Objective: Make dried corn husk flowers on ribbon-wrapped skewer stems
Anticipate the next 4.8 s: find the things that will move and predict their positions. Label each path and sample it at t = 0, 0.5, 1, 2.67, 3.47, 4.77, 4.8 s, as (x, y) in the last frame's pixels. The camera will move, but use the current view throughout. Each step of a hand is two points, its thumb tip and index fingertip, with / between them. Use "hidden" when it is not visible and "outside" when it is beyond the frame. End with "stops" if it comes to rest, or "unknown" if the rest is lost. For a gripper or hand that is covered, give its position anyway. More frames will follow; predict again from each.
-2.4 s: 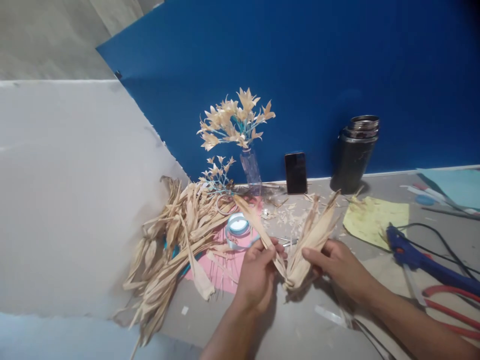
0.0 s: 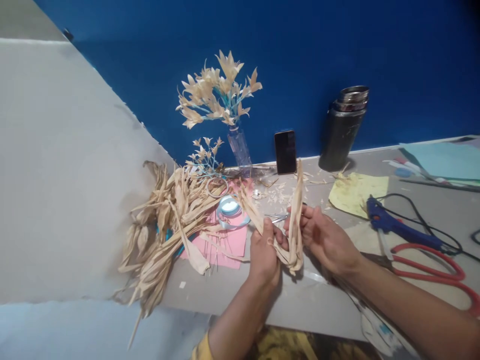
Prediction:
broad pale corn husk leaf: (295, 232) (307, 239) (318, 245) (307, 196) (291, 224) (295, 251) (296, 252)
ragged dark-tipped husk scrap: (253, 214) outside hidden hidden hidden hidden hidden
left hand: (270, 215)/(278, 239) (96, 241)/(96, 285) (181, 213)/(183, 210) unknown

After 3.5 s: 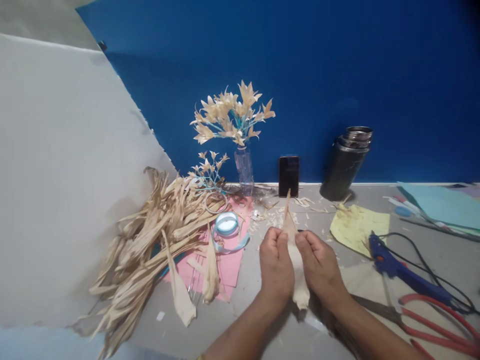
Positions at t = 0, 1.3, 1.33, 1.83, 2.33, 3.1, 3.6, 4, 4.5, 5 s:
broad pale corn husk leaf: (295, 255) (298, 289) (298, 291) (297, 291) (283, 275) (295, 258) (269, 249) (252, 242) (263, 235) (273, 241)
wooden skewer: (304, 284) (304, 284) (304, 284) (304, 284) (304, 284) (304, 284) (304, 284) (303, 279) (300, 249) (306, 255)
left hand: (283, 232)/(288, 245) (282, 230)/(285, 246) (282, 229)/(285, 247) (283, 231)/(284, 244) (266, 225)/(269, 235) (296, 263)/(287, 261) unknown
right hand: (296, 232)/(298, 250) (295, 235)/(296, 253) (295, 235)/(296, 254) (291, 236)/(295, 256) (282, 247)/(288, 266) (304, 234)/(301, 246) (325, 236)/(323, 248) (309, 275)/(309, 283) (296, 245)/(297, 258) (297, 244)/(300, 254)

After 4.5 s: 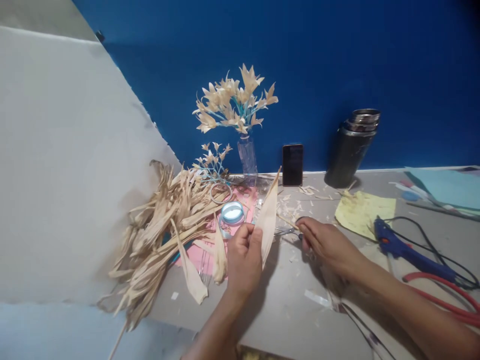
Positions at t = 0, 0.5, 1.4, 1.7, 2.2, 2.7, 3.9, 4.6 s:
broad pale corn husk leaf: (267, 220) (278, 226) (297, 252) (299, 258) (278, 237) (300, 250) (285, 238) (287, 260)
wooden skewer: (304, 233) (310, 238) (301, 255) (302, 259) (316, 261) (304, 261) (290, 249) (297, 256)
left hand: (261, 227)/(262, 241) (269, 232)/(270, 246) (284, 249)/(285, 265) (284, 254)/(287, 269) (260, 240)/(262, 257) (284, 248)/(285, 267) (271, 236)/(274, 252) (280, 245)/(277, 263)
right hand: (300, 230)/(301, 242) (301, 229)/(304, 239) (292, 242)/(307, 288) (295, 247)/(306, 296) (300, 231)/(292, 251) (289, 244)/(310, 275) (292, 250)/(284, 234) (289, 254)/(294, 273)

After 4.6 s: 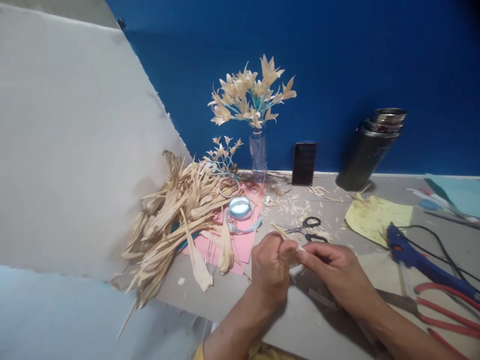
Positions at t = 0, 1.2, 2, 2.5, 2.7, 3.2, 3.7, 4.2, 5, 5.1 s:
broad pale corn husk leaf: (295, 257) (271, 242) (306, 246) (300, 246) (297, 251) (291, 248) (290, 255) (292, 259) (303, 264) (301, 264)
wooden skewer: (306, 254) (358, 218) (323, 240) (303, 252) (301, 253) (300, 251) (301, 253) (302, 248) (312, 252) (311, 252)
left hand: (289, 242)/(284, 259) (249, 232)/(245, 258) (289, 246)/(291, 261) (286, 241)/(288, 249) (283, 239)/(286, 251) (275, 237)/(279, 250) (290, 245)/(284, 235) (292, 242)/(288, 249) (301, 252)/(293, 262) (299, 253)/(290, 264)
right hand: (297, 251)/(301, 271) (348, 208)/(344, 210) (299, 245)/(295, 243) (298, 246)/(311, 270) (296, 248)/(311, 274) (302, 252)/(299, 241) (300, 253)/(299, 263) (302, 248)/(296, 249) (305, 242)/(302, 258) (303, 244)/(301, 260)

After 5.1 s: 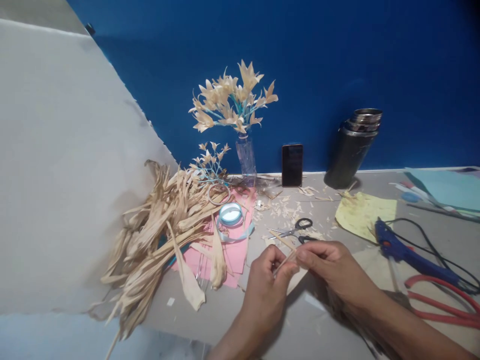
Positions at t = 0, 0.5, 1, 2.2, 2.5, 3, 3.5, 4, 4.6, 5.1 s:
broad pale corn husk leaf: (295, 272) (274, 257) (295, 294) (316, 294) (299, 253) (283, 243) (287, 248) (294, 257) (294, 284) (279, 255)
wooden skewer: (304, 258) (358, 224) (323, 271) (325, 262) (333, 270) (326, 281) (301, 265) (304, 263) (308, 282) (336, 275)
left hand: (293, 260)/(284, 272) (261, 263)/(253, 280) (299, 256)/(288, 267) (302, 266)/(293, 283) (282, 242)/(282, 256) (271, 232)/(268, 249) (274, 239)/(272, 258) (284, 244)/(285, 262) (285, 261)/(280, 291) (265, 251)/(263, 278)
right hand: (295, 251)/(295, 267) (348, 201)/(338, 211) (292, 264)/(306, 268) (306, 256)/(313, 275) (315, 241)/(313, 247) (307, 242)/(297, 264) (291, 256)/(296, 277) (290, 258)/(288, 269) (297, 265)/(310, 297) (315, 237)/(301, 240)

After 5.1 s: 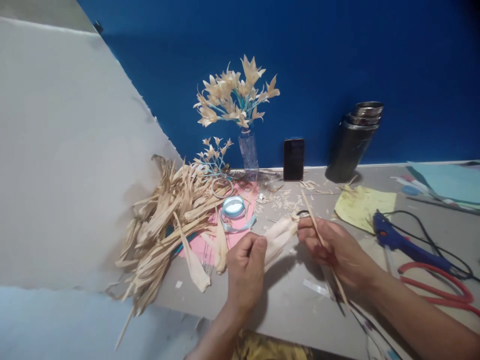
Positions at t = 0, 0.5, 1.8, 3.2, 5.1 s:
broad pale corn husk leaf: (277, 240) (292, 275) (273, 250) (281, 273) (254, 225)
wooden skewer: (325, 247) (323, 251) (449, 208) (439, 212) (439, 212)
small black-handled scissors: (300, 217) (300, 217) (300, 217) (300, 217) (312, 224)
left hand: (265, 236)/(262, 261) (291, 232)/(289, 254) (272, 214)/(268, 232) (281, 232)/(272, 252) (250, 204)/(249, 220)
right hand: (311, 223)/(299, 228) (301, 231)/(306, 248) (407, 198)/(418, 202) (277, 254)/(295, 271) (315, 230)/(301, 228)

